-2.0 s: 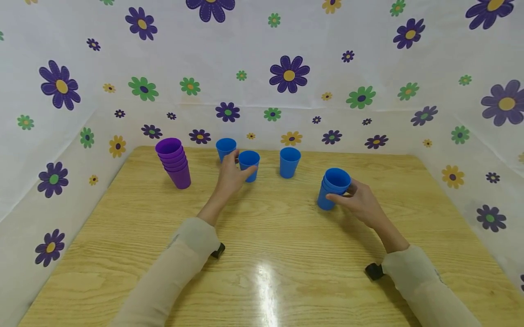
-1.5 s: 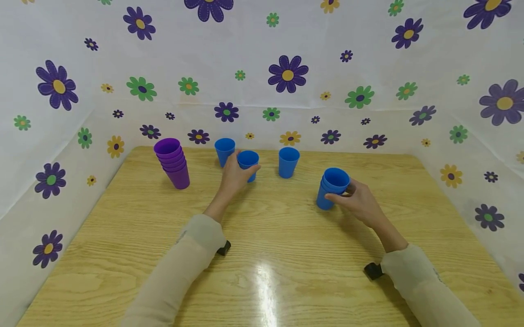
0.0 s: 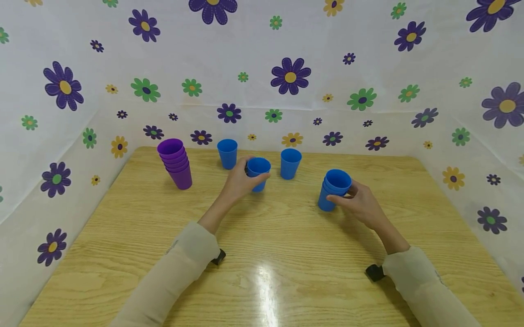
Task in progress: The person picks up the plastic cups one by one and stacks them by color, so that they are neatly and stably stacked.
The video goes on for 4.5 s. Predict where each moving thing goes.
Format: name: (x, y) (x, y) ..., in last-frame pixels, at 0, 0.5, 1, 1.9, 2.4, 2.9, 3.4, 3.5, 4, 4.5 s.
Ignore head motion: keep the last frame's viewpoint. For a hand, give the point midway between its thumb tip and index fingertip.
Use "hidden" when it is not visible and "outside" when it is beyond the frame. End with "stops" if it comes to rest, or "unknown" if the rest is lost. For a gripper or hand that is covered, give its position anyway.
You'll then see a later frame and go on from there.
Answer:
blue plastic cup: (259, 174) (268, 178) (282, 181) (310, 171) (323, 163) (336, 159) (347, 163) (346, 164) (344, 175) (339, 180)
left hand: (262, 165) (272, 170) (287, 172) (315, 160) (327, 151) (339, 148) (349, 152) (349, 154) (350, 159) (342, 157)

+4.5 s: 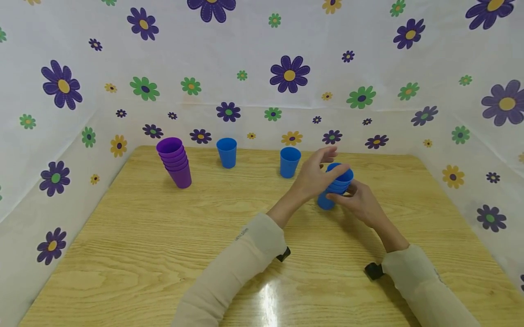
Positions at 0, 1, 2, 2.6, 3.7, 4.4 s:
blue plastic cup: (289, 163) (289, 163) (289, 163) (292, 161) (281, 164) (286, 177)
left hand: (341, 156) (297, 143) (288, 154) (290, 155) (283, 157) (291, 170)

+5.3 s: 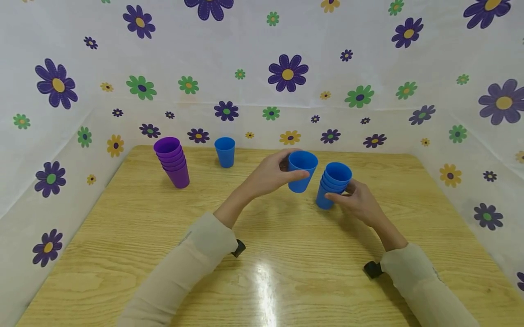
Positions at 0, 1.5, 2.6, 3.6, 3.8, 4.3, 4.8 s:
blue plastic cup: (301, 172) (343, 152) (339, 172) stops
left hand: (305, 163) (345, 143) (339, 150) (295, 144) (283, 143) (242, 138) (219, 139)

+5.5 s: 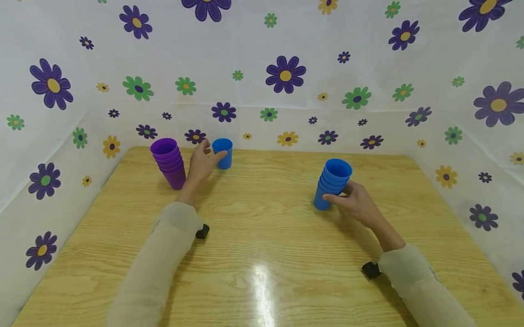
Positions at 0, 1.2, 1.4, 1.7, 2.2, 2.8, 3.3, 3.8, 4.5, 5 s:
blue plastic cup: (224, 153) (221, 155) (219, 157) (218, 158) (227, 162) (241, 167) (259, 168) (276, 170) (296, 168) (317, 161)
left hand: (219, 146) (223, 146) (222, 146) (221, 148) (230, 150) (245, 155) (263, 157) (280, 160) (300, 156) (320, 149)

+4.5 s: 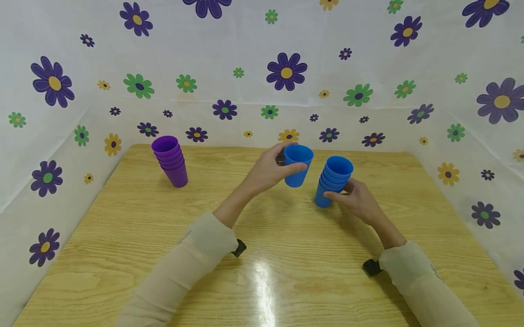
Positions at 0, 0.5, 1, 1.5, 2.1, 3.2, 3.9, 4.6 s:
blue plastic cup: (297, 165) (318, 159) (335, 148) (342, 146) (346, 153) (344, 156) (341, 166) (341, 166)
left hand: (301, 154) (321, 147) (338, 135) (344, 133) (348, 142) (347, 148) (344, 151) (302, 159)

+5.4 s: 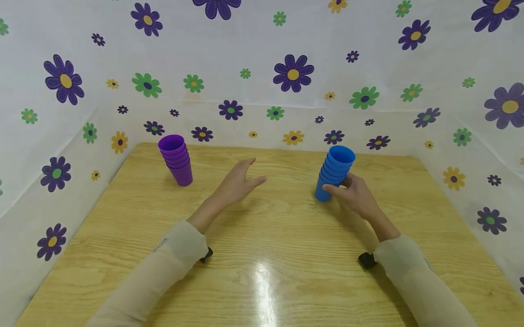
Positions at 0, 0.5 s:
left hand: (262, 167) (248, 168)

